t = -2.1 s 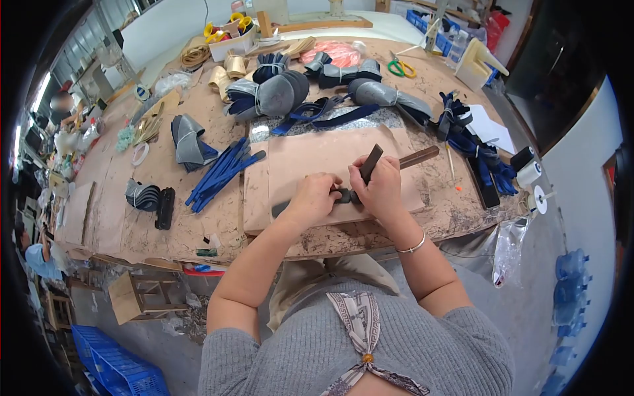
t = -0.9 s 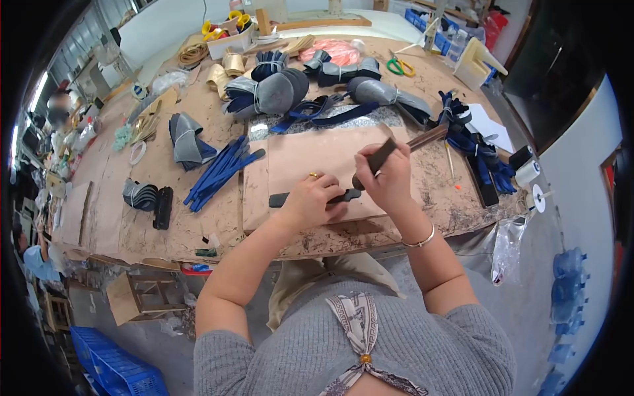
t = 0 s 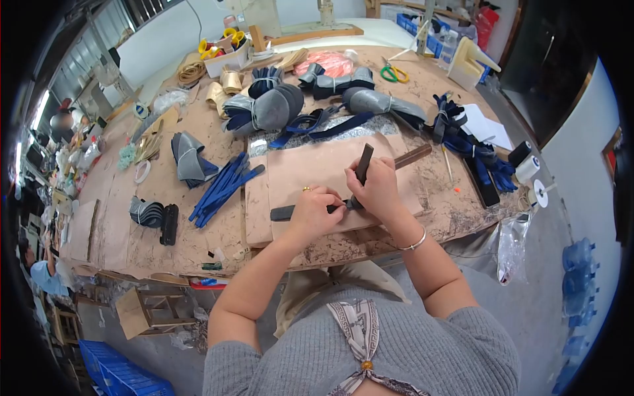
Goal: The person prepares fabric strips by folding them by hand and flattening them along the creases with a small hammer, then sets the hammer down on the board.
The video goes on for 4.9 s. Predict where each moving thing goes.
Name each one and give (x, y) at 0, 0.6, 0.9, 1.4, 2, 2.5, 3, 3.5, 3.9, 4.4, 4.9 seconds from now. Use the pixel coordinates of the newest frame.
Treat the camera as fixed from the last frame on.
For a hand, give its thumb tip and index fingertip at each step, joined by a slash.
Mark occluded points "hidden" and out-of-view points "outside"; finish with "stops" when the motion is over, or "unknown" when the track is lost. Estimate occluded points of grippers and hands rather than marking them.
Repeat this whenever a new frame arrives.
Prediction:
small hammer with wooden handle: (380, 166) (380, 170) (380, 170) (377, 173) (376, 163) (389, 158) (389, 153) (367, 163) (367, 153) (356, 152) (345, 151)
blue and grey fabric strip: (319, 209) (316, 210) (316, 210) (317, 210) (319, 209) (348, 195) (354, 193) (342, 195) (336, 198) (325, 200) (321, 203)
left hand: (341, 209)/(339, 205) (343, 208)/(340, 201) (342, 209)/(339, 202) (336, 208)/(334, 203) (324, 210)/(321, 205) (346, 197)/(343, 193) (343, 198)/(339, 195) (334, 200)/(331, 197) (325, 204)/(322, 200) (315, 208)/(311, 204) (302, 211)/(299, 209)
right hand: (348, 170)/(353, 170) (347, 178)/(353, 177) (348, 180)/(354, 180) (341, 182)/(346, 182) (331, 182)/(340, 173) (354, 168)/(364, 162) (355, 167)/(363, 163) (339, 176)/(345, 170) (332, 174)/(340, 168) (320, 176)/(326, 174) (311, 176)/(317, 174)

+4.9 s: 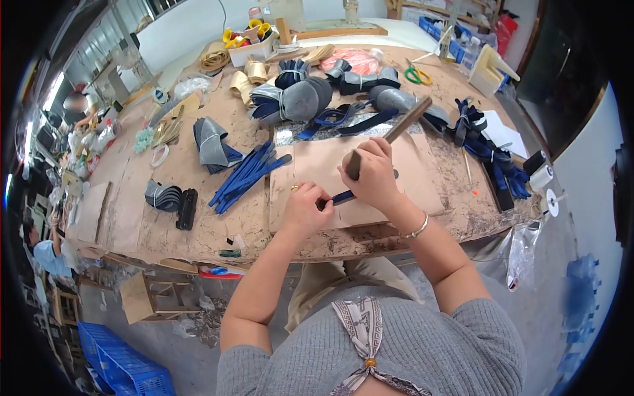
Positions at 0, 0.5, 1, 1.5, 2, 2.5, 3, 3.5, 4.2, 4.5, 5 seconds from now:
small hammer with wooden handle: (377, 146) (366, 152) (345, 167) (346, 168) (416, 181) (423, 169) (425, 169) (396, 147) stops
blue and grey fabric strip: (349, 195) (345, 195) (354, 186) (354, 186) (308, 182) (254, 179) stops
blue and grey fabric strip: (369, 123) (369, 123) (369, 123) (369, 123) (369, 123) (372, 119) (343, 174) (334, 200) (325, 139) stops
left hand: (328, 202)/(325, 200) (322, 206)/(318, 206) (307, 216)/(304, 215) (313, 225)/(309, 221) (294, 194)/(298, 186) (375, 128)/(374, 118) (352, 179)/(357, 173) (355, 205)/(355, 194) (323, 144)/(325, 122) stops
right hand: (342, 167)/(349, 165) (331, 177)/(337, 175) (315, 187)/(320, 185) (315, 192)/(321, 185) (392, 180)/(405, 174) (387, 176)/(401, 167) (387, 179)/(400, 168) (360, 149)/(371, 139) (327, 135)/(327, 136) stops

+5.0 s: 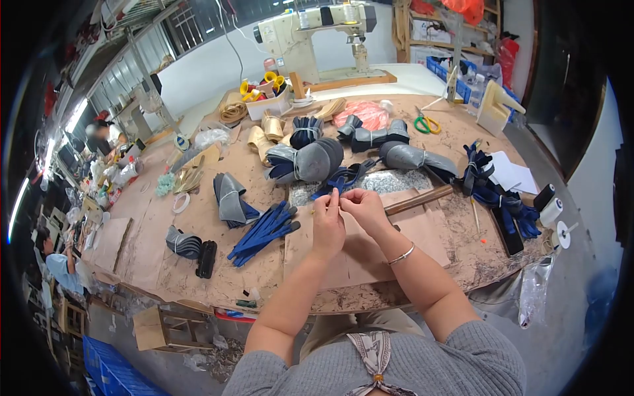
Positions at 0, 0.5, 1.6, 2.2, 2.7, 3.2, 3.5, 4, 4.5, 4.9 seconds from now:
blue and grey fabric strip: (337, 206) (340, 213) (344, 228) (315, 228) (324, 225) (327, 225) (336, 218) (334, 208) (336, 209) (316, 204)
left hand: (335, 209)/(336, 188) (339, 210)/(343, 192) (332, 213)/(325, 206) (312, 200)/(320, 191) (325, 203)/(330, 194) (330, 204)/(333, 192) (330, 208)/(328, 205) (330, 208)/(330, 200) (335, 211)/(335, 203) (305, 201)/(310, 199)
right hand: (340, 200)/(339, 200) (346, 201)/(348, 203) (332, 224)/(335, 199) (336, 199)/(333, 194) (335, 203)/(338, 195) (336, 203)/(344, 196) (338, 201)/(347, 194) (335, 204)/(346, 197) (342, 207)/(348, 198) (344, 211)/(353, 200)

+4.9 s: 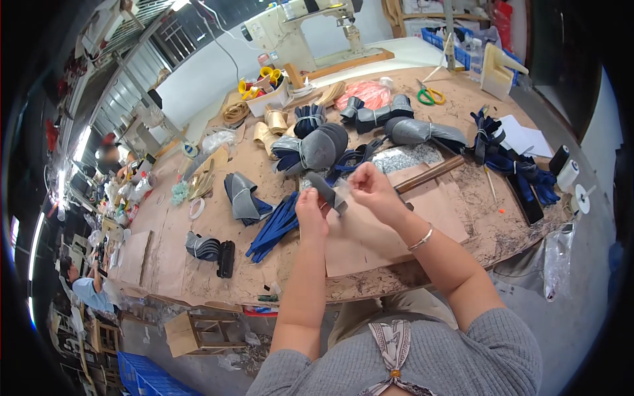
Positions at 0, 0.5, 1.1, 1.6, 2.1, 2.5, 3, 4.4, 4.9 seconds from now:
small hammer with wooden handle: (411, 184) (411, 184) (420, 185) (421, 201) (420, 199) (423, 191) (415, 192) (418, 204) (436, 192)
blue and grey fabric strip: (325, 191) (259, 192) (357, 245) (362, 243) (364, 244) (365, 243) (364, 245) (366, 247) (379, 240)
left hand: (313, 189)/(319, 186) (253, 192)/(260, 194) (380, 237)/(380, 232) (386, 231)/(387, 227) (380, 240)/(386, 234) (380, 244)/(384, 236) (388, 244)/(388, 233) (386, 240)/(384, 234) (394, 233)/(389, 229)
right hand: (352, 194)/(359, 182) (489, 290)/(492, 284) (393, 202)/(400, 169) (392, 204)/(395, 203) (391, 202)/(395, 202) (390, 196)/(396, 195) (387, 200)/(391, 198) (390, 212)/(392, 209) (406, 199)/(409, 200)

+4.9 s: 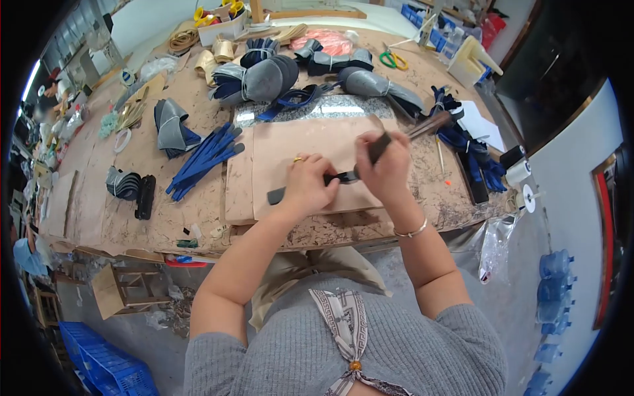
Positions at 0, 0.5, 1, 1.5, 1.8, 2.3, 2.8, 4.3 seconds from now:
small hammer with wooden handle: (392, 142) (408, 133) (402, 131) (376, 133) (375, 131) (363, 134) (345, 139) (325, 139)
blue and grey fabric strip: (317, 185) (339, 177) (340, 176) (339, 177) (337, 177) (329, 180) (314, 183) (304, 185)
left hand: (334, 180)/(329, 175) (346, 178)/(343, 173) (341, 177)/(337, 174) (334, 180)/(331, 176) (329, 182)/(327, 178) (319, 183)/(315, 179) (310, 187)/(307, 184) (292, 193)/(288, 191)
right hand: (358, 141)/(362, 143) (375, 130)/(376, 132) (368, 132)/(373, 134) (350, 134)/(354, 139) (341, 135)/(346, 138) (332, 137)/(337, 141) (312, 146)/(317, 148) (293, 146)/(296, 148)

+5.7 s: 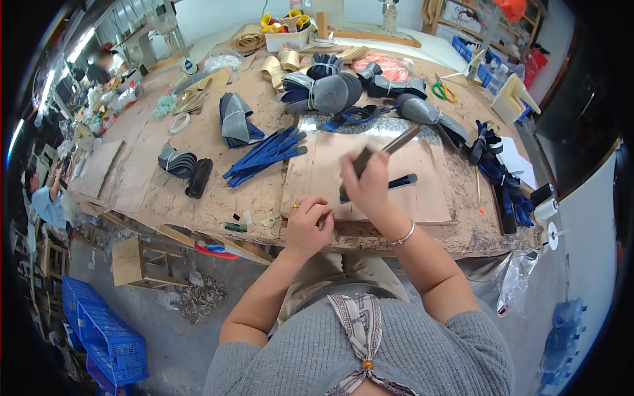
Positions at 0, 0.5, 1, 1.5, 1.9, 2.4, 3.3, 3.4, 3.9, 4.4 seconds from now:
small hammer with wooden handle: (374, 155) (437, 183) (440, 178) (443, 179) (438, 184) (445, 181) (437, 179) (437, 179) (427, 168) (436, 176)
blue and grey fabric strip: (378, 188) (367, 185) (272, 160) (272, 160) (272, 160) hidden hidden hidden hidden hidden
blue and grey fabric strip: hidden hidden hidden (375, 110) (365, 106) (367, 185) (363, 203) stops
left hand: (329, 214)/(327, 210) (356, 194)/(362, 183) (343, 152)/(350, 132) (374, 116)/(379, 112) (368, 97)/(370, 94) (354, 199)/(374, 186) (385, 202)/(388, 200) (383, 202)/(388, 200) (380, 212)/(386, 204) (386, 211)/(386, 202)
right hand: (341, 162)/(343, 164) (423, 175)/(424, 174) (412, 180)/(423, 171) (417, 182)/(429, 174) (416, 184)/(427, 173) (424, 174)/(426, 172) (410, 175)/(414, 176) (410, 176)/(414, 178) (397, 171)/(403, 171) (409, 174)/(413, 174)

